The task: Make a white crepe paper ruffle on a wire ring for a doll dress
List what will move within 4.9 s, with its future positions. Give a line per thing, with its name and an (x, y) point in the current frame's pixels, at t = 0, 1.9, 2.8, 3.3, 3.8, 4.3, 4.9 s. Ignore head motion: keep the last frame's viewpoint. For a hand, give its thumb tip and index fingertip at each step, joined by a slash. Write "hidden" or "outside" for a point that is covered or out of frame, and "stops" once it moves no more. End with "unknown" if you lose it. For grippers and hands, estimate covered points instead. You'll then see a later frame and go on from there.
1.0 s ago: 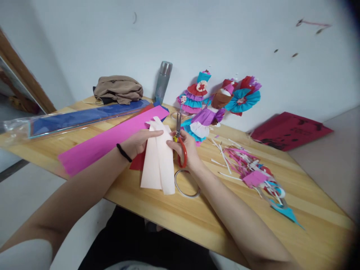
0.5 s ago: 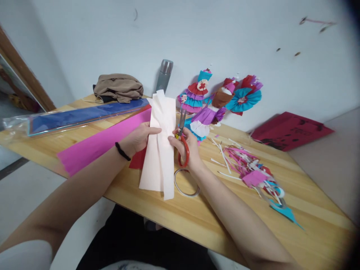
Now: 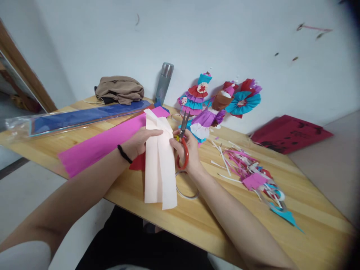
white crepe paper sheet: (160, 156) (158, 142) (158, 133) (139, 112) (144, 115) stops
red and yellow handled scissors: (181, 140) (178, 142) (187, 138) (194, 151) stops
left hand: (166, 133)/(168, 131) (165, 134)/(168, 129) (163, 130)/(161, 120) (142, 108)/(135, 101) (150, 113)/(142, 106) (150, 112)/(141, 101) (150, 110)/(140, 99)
right hand: (170, 140)/(175, 135) (166, 147)/(172, 137) (172, 141)/(176, 135) (201, 149)/(181, 157) (195, 141)/(176, 155) (196, 138)/(176, 155) (195, 138)/(181, 155)

